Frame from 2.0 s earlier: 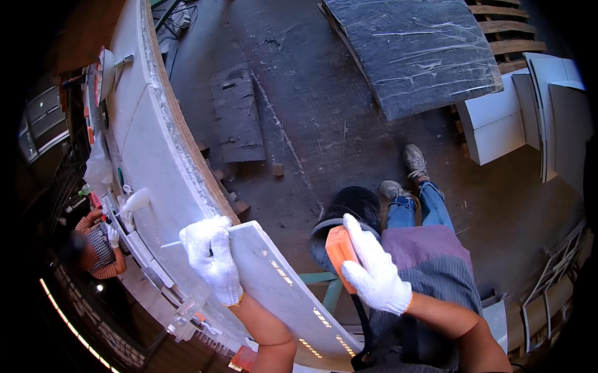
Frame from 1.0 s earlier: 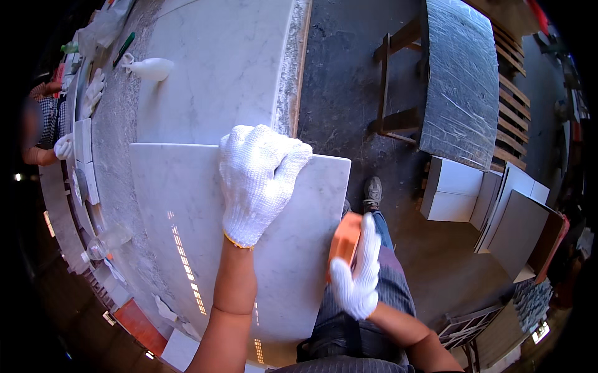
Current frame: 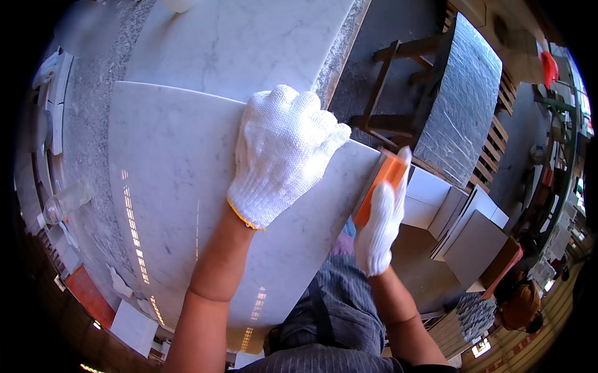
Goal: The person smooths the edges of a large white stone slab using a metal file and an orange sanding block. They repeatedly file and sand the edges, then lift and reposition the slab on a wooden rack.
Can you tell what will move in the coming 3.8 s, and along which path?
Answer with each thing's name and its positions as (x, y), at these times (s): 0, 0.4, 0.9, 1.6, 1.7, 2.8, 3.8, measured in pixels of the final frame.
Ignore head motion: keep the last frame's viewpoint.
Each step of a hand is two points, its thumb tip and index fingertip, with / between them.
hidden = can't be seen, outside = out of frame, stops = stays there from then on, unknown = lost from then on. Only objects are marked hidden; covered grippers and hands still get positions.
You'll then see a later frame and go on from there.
orange sanding block: (381, 186) (366, 217) (366, 119) (407, 139) (409, 141) (359, 129) (365, 131)
left hand: (339, 133)/(332, 130) (337, 134)/(334, 130) (298, 99)/(302, 94) (309, 101)/(308, 98) (308, 102)/(307, 98) (309, 101)/(307, 102) (316, 99)/(308, 105)
right hand: (385, 184)/(400, 155) (372, 205)/(395, 172) (377, 122)/(358, 82) (408, 144)/(390, 101) (412, 137)/(391, 97) (365, 143)/(346, 100) (371, 145)/(351, 100)

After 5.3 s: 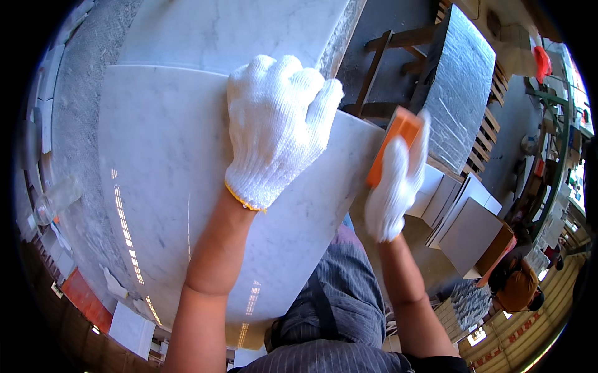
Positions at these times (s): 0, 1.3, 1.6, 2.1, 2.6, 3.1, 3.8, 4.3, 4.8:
large white marble slab: (213, 200) (213, 202) (211, 202) (213, 205) (199, 209) (211, 196) stops
orange sanding block: (393, 146) (358, 213) (371, 194) (367, 190) (365, 149) (388, 240) (417, 219) (421, 220) (285, 21)
left hand: (327, 86)/(320, 93) (325, 86)/(315, 93) (325, 86)/(317, 94) (323, 88)/(313, 95) (303, 80)/(297, 88) (398, 236)/(407, 203) (380, 176)/(376, 136) (406, 253)/(400, 230) (283, 67)/(246, 10)
right hand: (384, 159)/(403, 136) (341, 210)/(374, 176) (350, 197)/(391, 162) (357, 188)/(390, 157) (347, 167)/(382, 131) (392, 234)/(397, 216) (421, 213)/(416, 198) (432, 233)/(421, 173) (454, 8)/outside

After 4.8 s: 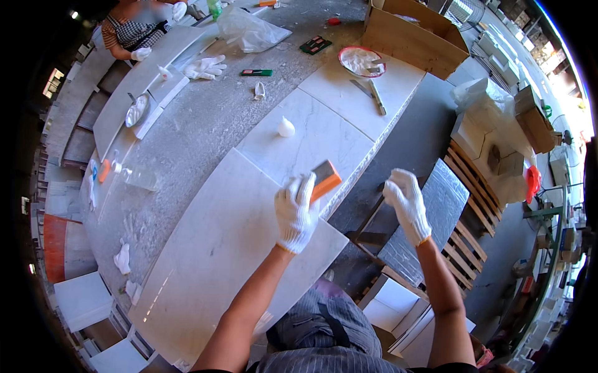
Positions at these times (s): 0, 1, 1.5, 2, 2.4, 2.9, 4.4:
orange sanding block: (321, 182) (306, 158) (306, 158) (306, 158) (306, 158) hidden hidden
flat metal file: (361, 88) (379, 159) (385, 196) (324, 226) (330, 237) (333, 227) (327, 239)
left hand: (315, 199)/(310, 176) (313, 189)/(302, 165) (351, 255)/(340, 229) (298, 282)/(288, 265) stops
right hand: (386, 184)/(393, 173) (420, 60)/(422, 61) (396, 204)/(391, 200) (341, 226)/(332, 221) (348, 228)/(336, 228) (355, 231)/(344, 227) (349, 245)/(342, 238)

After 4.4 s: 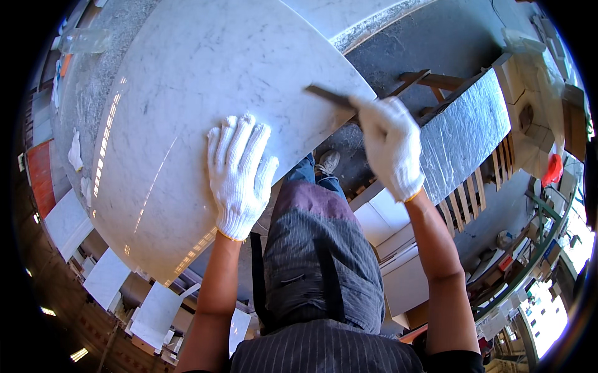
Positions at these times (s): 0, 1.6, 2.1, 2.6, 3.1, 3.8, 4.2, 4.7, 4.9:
flat metal file: (334, 98) (415, 153) (319, 42) (344, 95) (307, 139) (332, 107) (352, 74) (351, 88) (350, 72)
left hand: (269, 155)/(261, 127) (343, 191)/(346, 157) (299, 199)/(304, 174) (232, 193)/(223, 174) (231, 191)/(224, 173) (225, 193)/(220, 176) unknown
right hand: (372, 113)/(362, 97) (418, 161)/(417, 153) (359, 49)/(342, 37) (375, 113)/(365, 96) (349, 150)/(334, 131) (362, 132)/(353, 115) (388, 90)/(375, 76) (384, 102)/(374, 88) (386, 88)/(371, 75)

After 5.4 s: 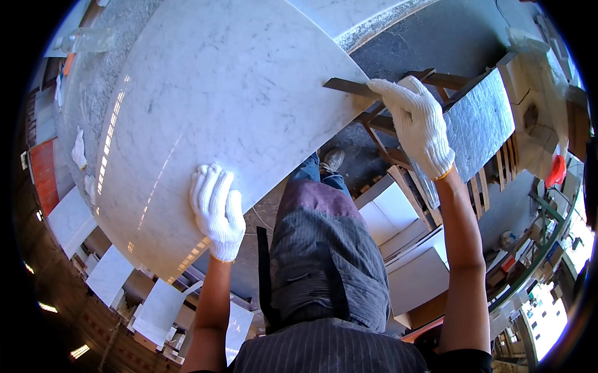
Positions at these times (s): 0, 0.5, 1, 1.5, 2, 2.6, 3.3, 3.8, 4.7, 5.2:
flat metal file: (352, 88) (359, 83) (356, 80) (326, 156) (324, 193) (311, 157) (365, 96) (364, 100) (356, 104) (344, 110)
right hand: (393, 95)/(376, 82) (390, 101)/(380, 85) (387, 104)/(377, 89) (360, 163)/(349, 146) (338, 206)/(331, 187) (315, 184)/(316, 171) (356, 109)/(353, 103) (352, 109)/(350, 104) (354, 111)/(352, 105) (344, 117)/(344, 109)

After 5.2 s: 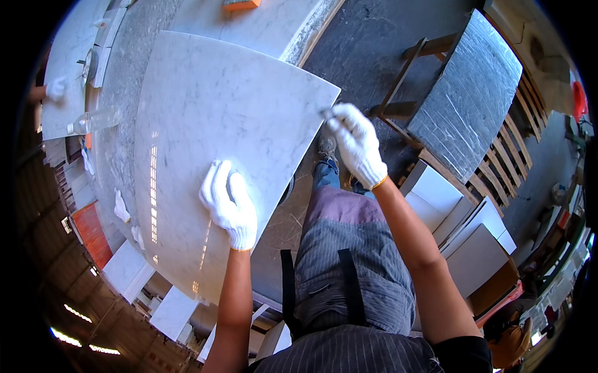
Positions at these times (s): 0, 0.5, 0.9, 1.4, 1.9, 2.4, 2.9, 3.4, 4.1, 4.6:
large white marble slab: (224, 147) (224, 147) (224, 147) (224, 147) (224, 147) (224, 147) (224, 147) (224, 147) (192, 182) (109, 145)
flat metal file: (326, 114) (319, 180) (278, 198) (287, 197) (410, 65) (304, 135) hidden hidden (363, 183) (334, 133)
left hand: (234, 176)/(225, 165) (245, 184)/(231, 167) (275, 207)/(273, 195) (232, 197)/(228, 194) (231, 196)/(226, 185) (242, 204)/(235, 191) (268, 255)/(249, 242) (250, 246)/(241, 229) (216, 279)/(203, 257) (107, 298)/(91, 268)
right hand: (329, 120)/(325, 113) (317, 185)/(313, 178) (287, 219)/(286, 207) (277, 211)/(279, 204) (398, 92)/(392, 88) (323, 145)/(320, 137) (297, 219)/(286, 216) (327, 240)/(316, 231) (373, 196)/(372, 193) (345, 157)/(336, 156)

